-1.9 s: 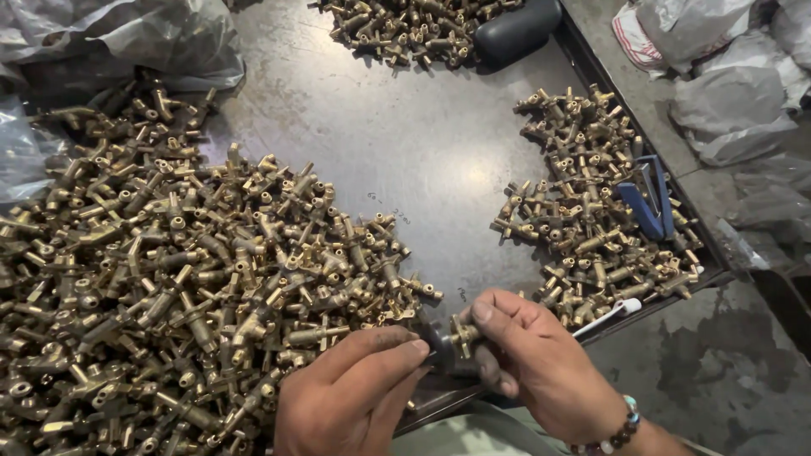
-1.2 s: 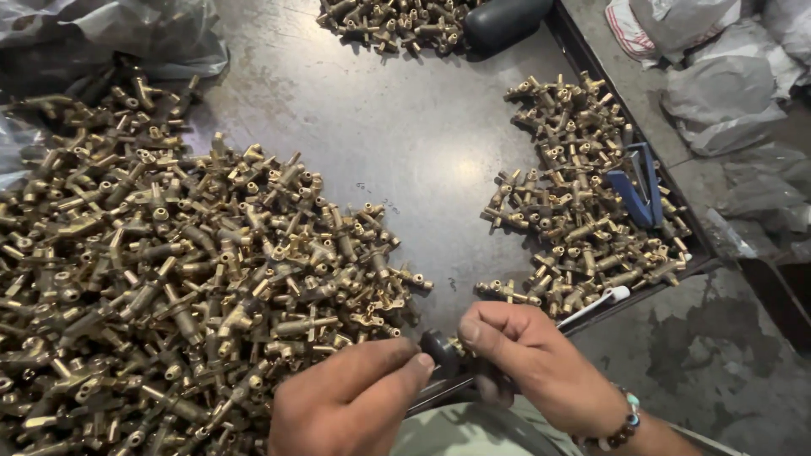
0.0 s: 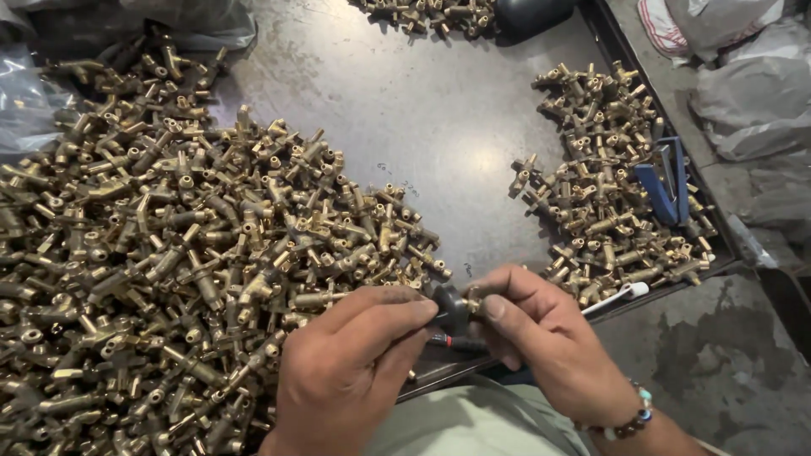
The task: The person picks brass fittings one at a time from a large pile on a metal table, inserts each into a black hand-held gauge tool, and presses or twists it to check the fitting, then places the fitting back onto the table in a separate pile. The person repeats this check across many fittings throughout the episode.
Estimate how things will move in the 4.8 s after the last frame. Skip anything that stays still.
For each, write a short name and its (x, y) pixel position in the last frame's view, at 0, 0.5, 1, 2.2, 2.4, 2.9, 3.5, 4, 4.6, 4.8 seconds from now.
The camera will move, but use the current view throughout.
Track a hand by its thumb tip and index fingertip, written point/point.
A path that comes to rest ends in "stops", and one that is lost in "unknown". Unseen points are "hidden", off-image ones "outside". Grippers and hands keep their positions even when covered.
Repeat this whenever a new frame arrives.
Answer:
black round gauge tool: (449, 310) (453, 316) (440, 322) (375, 290) (394, 294) (418, 305) (448, 320) (434, 326) (319, 273) (358, 289)
brass fitting: hidden hidden hidden hidden hidden (538, 191) (480, 310) (468, 322) (366, 268) hidden
brass fitting: hidden hidden hidden hidden hidden (491, 210) (458, 224) stops
left hand: (423, 328)/(422, 306) (430, 330)/(431, 308) (418, 322)/(423, 317) (366, 310)/(352, 290) (377, 318)/(368, 295) (401, 328)/(398, 301) (429, 344)/(426, 317) (416, 339)/(417, 315) (309, 296)/(285, 282) (350, 316)/(334, 294)
right hand: (494, 302)/(473, 306) (496, 291)/(471, 314) (475, 334)/(467, 306) (501, 242)/(507, 188) (529, 192)/(523, 161) (531, 199)/(546, 187) (494, 318)/(491, 293) (479, 339)/(482, 317) (444, 280)/(440, 214) (464, 234)/(456, 202)

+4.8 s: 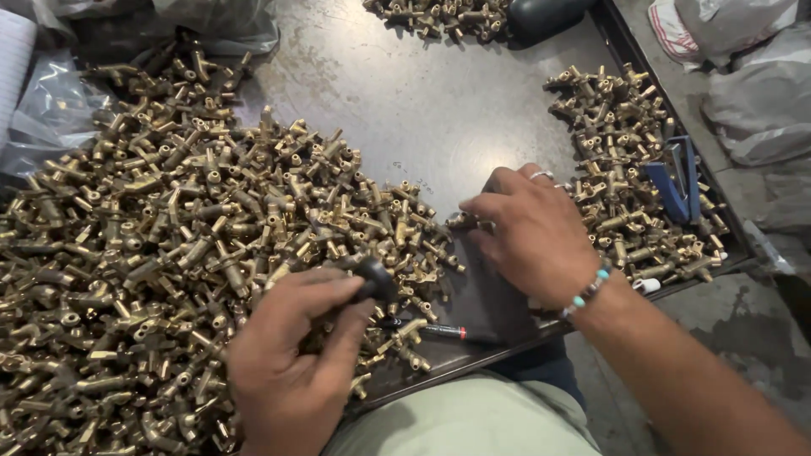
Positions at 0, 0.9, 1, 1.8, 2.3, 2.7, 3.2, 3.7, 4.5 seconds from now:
black round gauge tool: (373, 281) (453, 305) (454, 304) (450, 305) (438, 299) (453, 307) (447, 320) (443, 307) (439, 303)
brass fitting: (466, 222) (485, 286) (481, 284) (482, 291) (484, 299) (485, 304) (478, 321) (495, 285) hidden
left hand: (365, 307)/(350, 285) (436, 328)/(425, 303) (434, 325)/(426, 302) (432, 326)/(428, 301) (418, 317)/(412, 294) (435, 325)/(430, 299) (430, 330)/(433, 311) (425, 324)/(425, 304) (425, 322)/(419, 296)
right hand: (473, 232)/(465, 201) (500, 288)/(491, 276) (496, 287)/(488, 272) (490, 303)/(483, 280) (491, 319)/(491, 292) (481, 322)/(476, 297) (481, 336)/(483, 311) (505, 296)/(489, 283) (514, 281)/(521, 263)

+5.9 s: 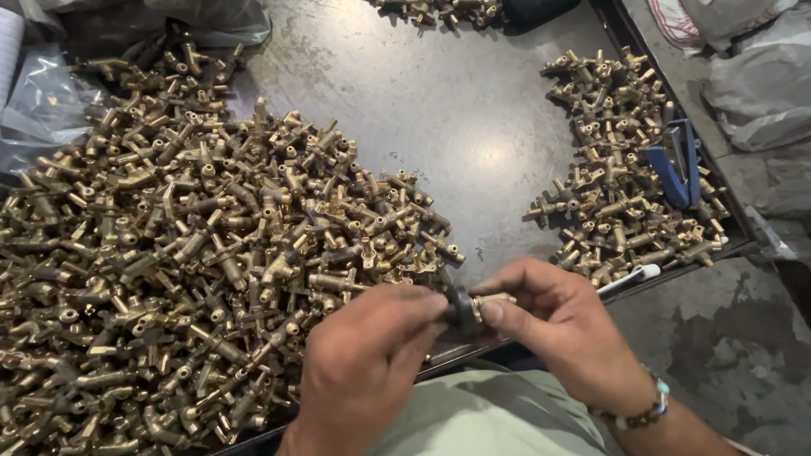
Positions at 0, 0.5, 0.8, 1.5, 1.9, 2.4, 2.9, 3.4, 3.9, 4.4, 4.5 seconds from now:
black round gauge tool: (457, 312) (364, 274) (395, 284) (456, 299) (467, 311) (464, 310) (431, 298) (446, 309) (451, 299) (452, 316) (448, 318)
brass fitting: (492, 305) (397, 254) hidden hidden hidden hidden hidden hidden hidden hidden hidden
brass fitting: (546, 210) (540, 211) (538, 212) (504, 281) (497, 304) (496, 302) hidden hidden hidden hidden hidden
brass fitting: hidden hidden hidden (545, 217) (545, 217) (545, 217) (539, 216) (535, 214) (494, 279) (487, 308) (482, 311)
left hand: (435, 323)/(433, 301) (353, 296)/(339, 278) (381, 306)/(371, 285) (432, 317)/(434, 297) (444, 325)/(443, 306) (446, 329)/(440, 304) (413, 317)/(408, 298) (427, 325)/(424, 305) (431, 319)/(428, 297) (430, 324)/(432, 310) (430, 324)/(430, 310)
right hand: (492, 311)/(480, 296) (474, 282)/(465, 218) (550, 218)/(541, 189) (521, 292)/(505, 277) (498, 308)/(480, 302) (496, 307)/(485, 301) (487, 254)/(496, 189) (543, 229)/(554, 217) (517, 279)/(502, 279) (486, 320)/(474, 303) (481, 324)/(471, 306)

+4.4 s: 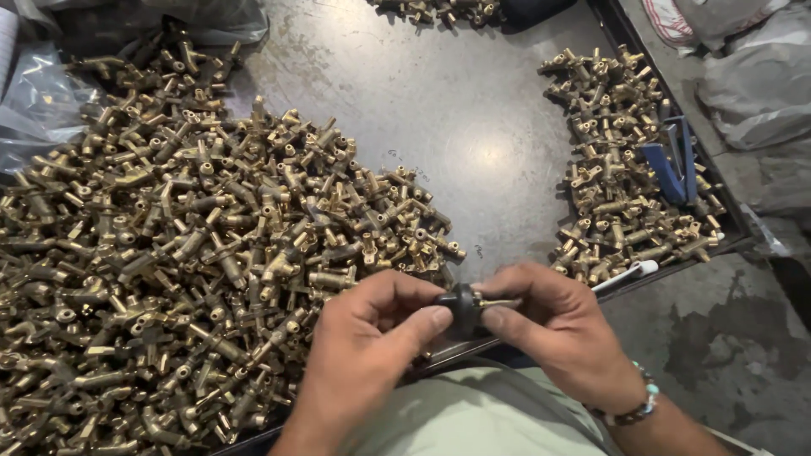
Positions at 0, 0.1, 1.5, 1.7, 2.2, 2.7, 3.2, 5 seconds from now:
black round gauge tool: (460, 310) (456, 312) (454, 295) (458, 294) (460, 297) (464, 302) (460, 303) (470, 308)
brass fitting: hidden hidden hidden (567, 270) (557, 246) (500, 276) (501, 78) (501, 78)
brass fitting: hidden hidden hidden hidden hidden hidden (497, 271) (494, 308)
right hand: (494, 315)/(482, 297) (490, 319)/(479, 301) (571, 269)/(562, 240) (548, 293)/(549, 258) (542, 261)/(548, 253) (490, 290)/(500, 264) (504, 287)/(506, 258) (504, 296)/(492, 308)

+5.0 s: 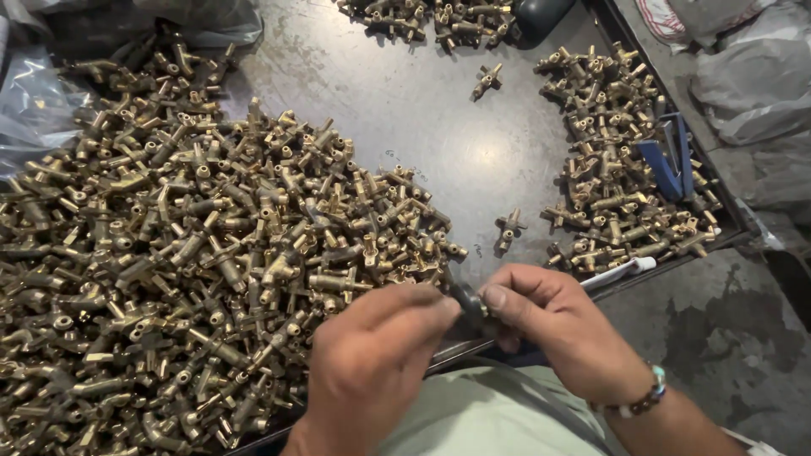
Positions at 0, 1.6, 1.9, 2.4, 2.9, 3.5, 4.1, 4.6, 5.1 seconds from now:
black round gauge tool: (465, 308) hidden (468, 308) (458, 279) (466, 272) (448, 315) (420, 303) (450, 313) (467, 311)
brass fitting: (508, 229) (505, 224) (503, 244) (487, 276) (494, 271) (484, 313) (435, 256) (356, 270) (356, 270)
left hand: (443, 323)/(448, 303) (506, 451)/(497, 435) (445, 339)/(450, 314) (432, 303)/(431, 277) (440, 295)/(441, 268) (431, 323)/(429, 307) (408, 322)/(404, 306) (431, 330)/(430, 312) (447, 330)/(448, 309)
right hand: (498, 295)/(486, 308) (498, 245)/(524, 227) (528, 255)/(510, 235) (510, 268)/(490, 271) (517, 256)/(495, 255) (482, 330)/(487, 295) (472, 262)/(460, 229) (590, 186)/(597, 156) (549, 212)/(546, 197)

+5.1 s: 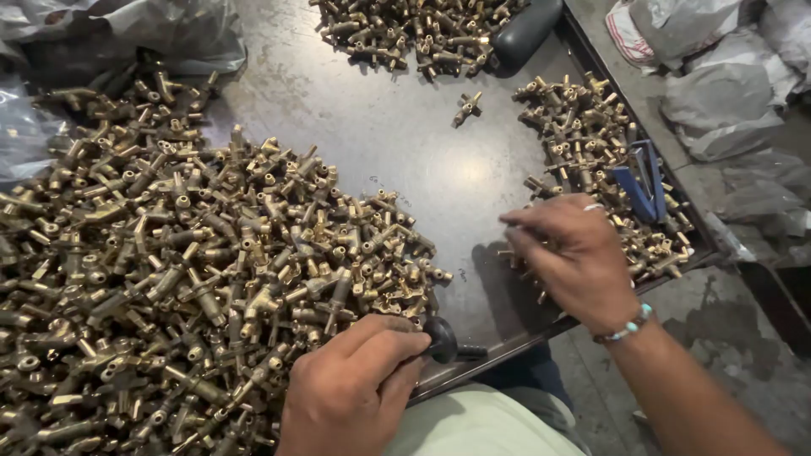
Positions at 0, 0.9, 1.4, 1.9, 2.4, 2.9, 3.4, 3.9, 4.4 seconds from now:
black round gauge tool: (438, 339) (395, 332) (415, 339) (414, 347) (399, 351) (417, 353) (415, 358) (368, 361) (399, 357)
brass fitting: (520, 256) (427, 314) (446, 324) (440, 329) (424, 342) (439, 345) (444, 348) (283, 258) hidden
brass fitting: hidden (498, 262) (498, 262) (498, 262) (498, 262) (498, 262) (498, 262) (495, 251) (492, 242)
left hand: (420, 359)/(419, 339) (378, 358)/(370, 333) (388, 361)/(386, 335) (398, 367)/(391, 344) (383, 359)/(380, 340) (397, 370)/(393, 348) (389, 382)/(387, 359) (360, 383)/(346, 365) (389, 376)/(379, 355)
right hand: (514, 236)/(511, 222) (439, 328)/(425, 294) (457, 313)/(441, 301) (448, 321)/(444, 310) (435, 352)/(432, 327) (452, 353)/(439, 332) (447, 347)/(435, 336) (417, 310)/(407, 236) (494, 259)/(503, 241)

